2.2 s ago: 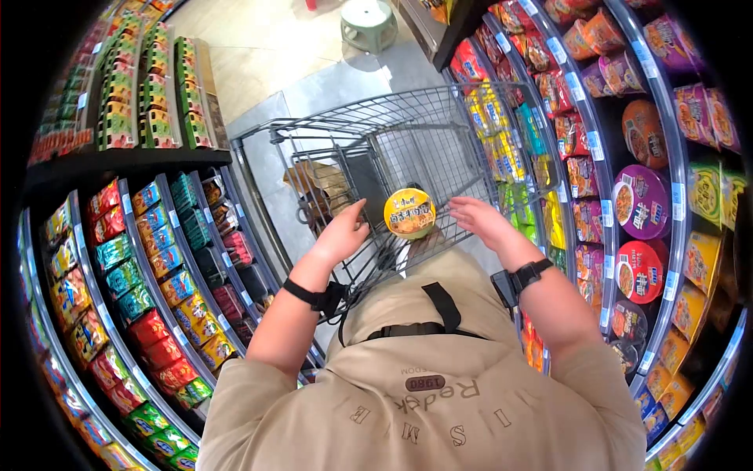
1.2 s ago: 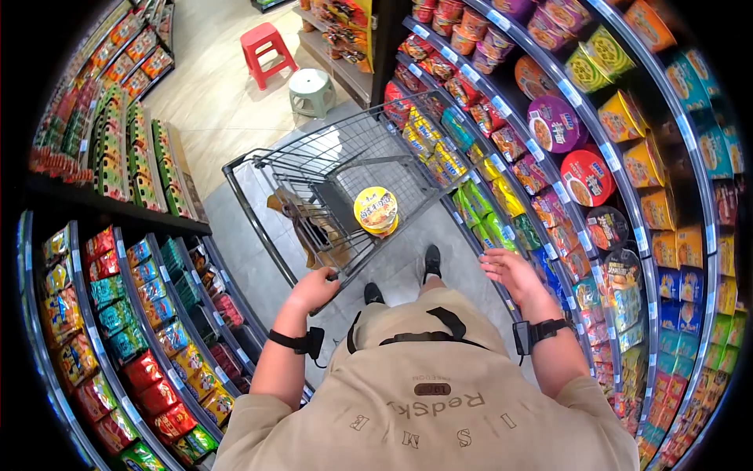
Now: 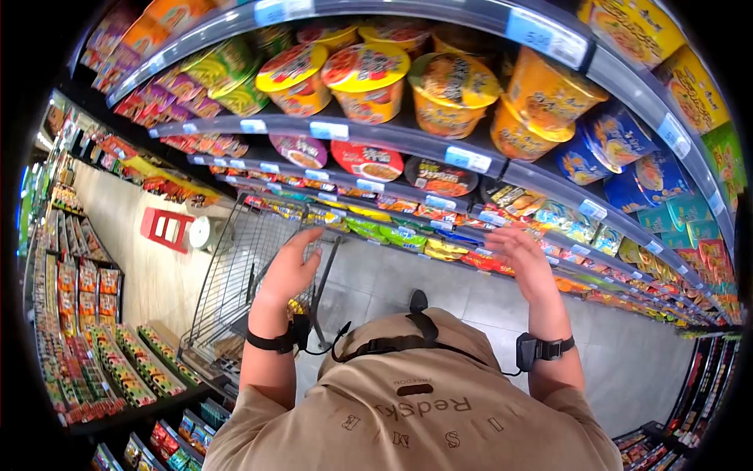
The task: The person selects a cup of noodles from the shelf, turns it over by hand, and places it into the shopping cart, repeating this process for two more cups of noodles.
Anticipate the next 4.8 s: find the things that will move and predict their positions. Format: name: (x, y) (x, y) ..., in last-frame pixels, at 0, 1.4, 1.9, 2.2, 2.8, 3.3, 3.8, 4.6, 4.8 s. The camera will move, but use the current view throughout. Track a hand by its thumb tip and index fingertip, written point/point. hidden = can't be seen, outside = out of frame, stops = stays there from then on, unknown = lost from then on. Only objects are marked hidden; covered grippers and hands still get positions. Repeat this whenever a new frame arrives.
yellow and green braised beef noodle cup: (453, 92) (447, 108) (439, 134) (422, 165) (292, 236) (200, 335) (191, 352) (209, 293) (231, 277)
left hand: (318, 249)/(320, 230) (422, 144)/(406, 76) (401, 184)/(390, 107) (385, 226)/(376, 149) (267, 309)/(237, 253) (200, 382)/(173, 348) (197, 399)/(176, 369) (205, 328)/(193, 305) (222, 301)/(216, 283)
right hand: (508, 241)/(495, 229) (488, 168)/(476, 124) (505, 206)/(482, 173) (495, 230)/(469, 202) (366, 279)/(337, 262) unknown

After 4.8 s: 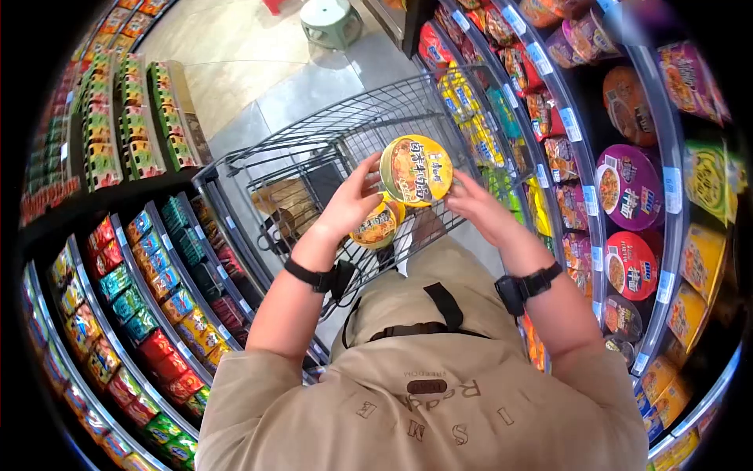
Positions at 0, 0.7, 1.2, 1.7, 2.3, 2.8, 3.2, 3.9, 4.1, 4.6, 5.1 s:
yellow and green braised beef noodle cup: (415, 171) (424, 188) stops
left hand: (378, 195)/(381, 153) (415, 179)/(408, 185) (418, 187)/(410, 190) (386, 163)/(387, 154) (236, 277)/(243, 271) (286, 279)/(295, 274) (367, 280)/(377, 279) (603, 327)/(609, 325) (606, 333)/(616, 330) (651, 331)/(670, 322) (681, 321)/(702, 307)
right hand: (451, 198)/(445, 169) (431, 184)/(431, 189) (427, 186)/(429, 188) (451, 168)/(447, 167) (489, 231)/(479, 216) (517, 327)/(512, 310) (539, 357)/(538, 341) (595, 392)/(600, 381) (601, 394)/(607, 381) (632, 397)/(641, 379) (661, 378)/(684, 355)

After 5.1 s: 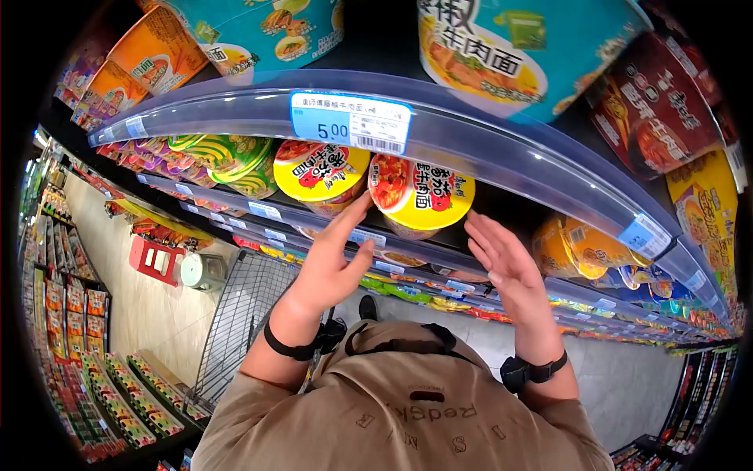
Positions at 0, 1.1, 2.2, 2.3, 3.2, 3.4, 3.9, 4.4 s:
yellow and red tomato noodle cup: (421, 192) (436, 297) (276, 434) (266, 440) (220, 434) (213, 410) (250, 350) (279, 343)
left hand: (369, 241)/(368, 189) (372, 367)/(387, 310) (270, 469)/(252, 444) outside/(243, 451) (232, 464)/(207, 441) (223, 442)/(199, 416) (246, 364)/(238, 348) (270, 347)/(271, 342)
right hand: (489, 278)/(484, 214) (504, 347)/(485, 295) (327, 459)/(306, 425) (313, 462)/(295, 430) (243, 452)/(233, 420) (230, 420)/(224, 391) (253, 346)/(261, 335) (281, 337)/(286, 341)

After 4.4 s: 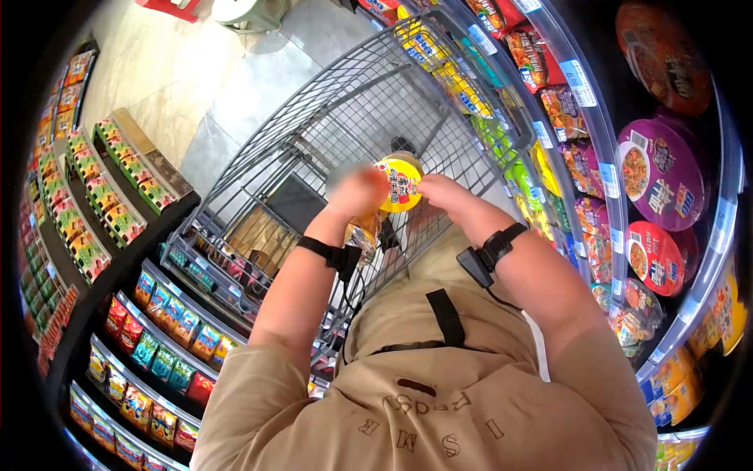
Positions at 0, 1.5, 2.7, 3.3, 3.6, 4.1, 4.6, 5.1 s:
left hand: (380, 186)/(378, 173) (247, 312)/(240, 294) (332, 333)/(338, 318) (546, 336)/(560, 321) (585, 338)/(602, 323) (624, 348)/(646, 337) unknown
right hand: (414, 183)/(409, 188) (434, 236)/(426, 219) (530, 357)/(525, 342) (590, 353)/(590, 342) (610, 360)/(610, 351) (635, 373)/(638, 362) (674, 383)/(688, 364) (699, 368)/(722, 344)

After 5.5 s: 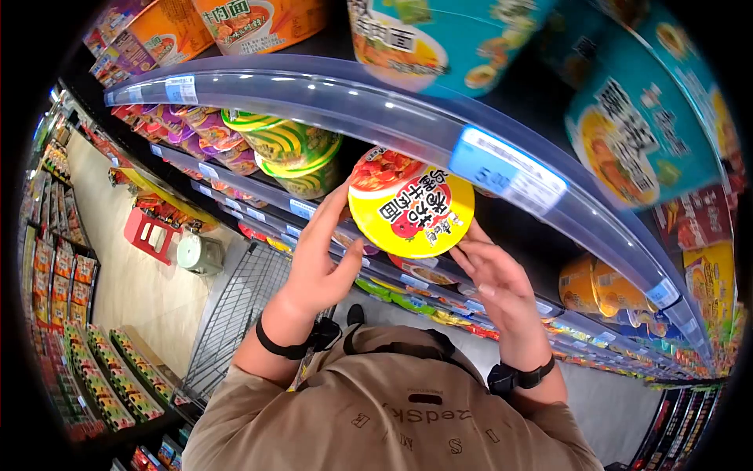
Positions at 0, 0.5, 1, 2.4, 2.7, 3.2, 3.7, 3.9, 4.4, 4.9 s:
yellow and red tomato noodle cup: (411, 203) (418, 325) (388, 385) (249, 427) (253, 402) (272, 359) (283, 353) (283, 353) (274, 353) (273, 351)
left hand: (356, 240)/(353, 177) (382, 373)/(376, 332) (369, 435)/(353, 402) (242, 455)/(229, 434) (243, 431)/(232, 408) (257, 372)/(251, 357) (269, 360)/(264, 354) (269, 360)/(266, 355) (256, 383)/(254, 376) (259, 396)/(257, 386)
right hand: (483, 286)/(462, 240) (499, 367)/(474, 333) (461, 402)/(435, 379) (268, 454)/(257, 428) (266, 417)/(261, 395) (275, 359)/(277, 348) (283, 347)/(285, 340) (281, 346)/(284, 339) (268, 360)/(269, 358) (276, 390)/(278, 387)

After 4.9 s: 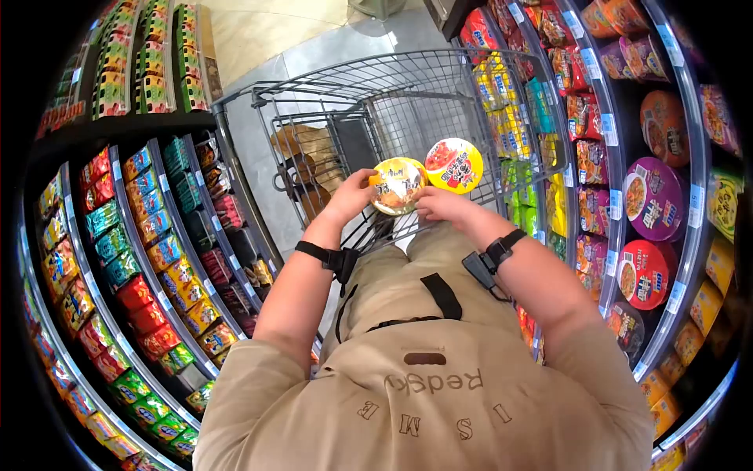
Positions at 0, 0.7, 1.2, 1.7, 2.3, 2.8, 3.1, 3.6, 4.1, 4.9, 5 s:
yellow and green braised beef noodle cup: (398, 186) (410, 283) (525, 350) (612, 390) (637, 408) (646, 404) (662, 395) (671, 378) stops
left hand: (374, 187)/(376, 171) (361, 294)/(362, 198) (473, 378)/(533, 255) (576, 409)/(643, 328) (618, 421)/(666, 368) (621, 416)/(673, 372) (638, 399)/(685, 362) (659, 370)/(682, 356) (659, 367)/(682, 353) (633, 362)/(665, 354) (631, 360)/(663, 353)
right hand: (414, 203)/(409, 197) (495, 294)/(475, 289) (552, 402)/(547, 378) (599, 437)/(614, 398) (621, 429)/(633, 408) (608, 422)/(636, 399) (623, 422)/(650, 404) (642, 406)/(662, 392) (639, 408)/(658, 389) (608, 413)/(618, 395) (608, 412)/(616, 394)

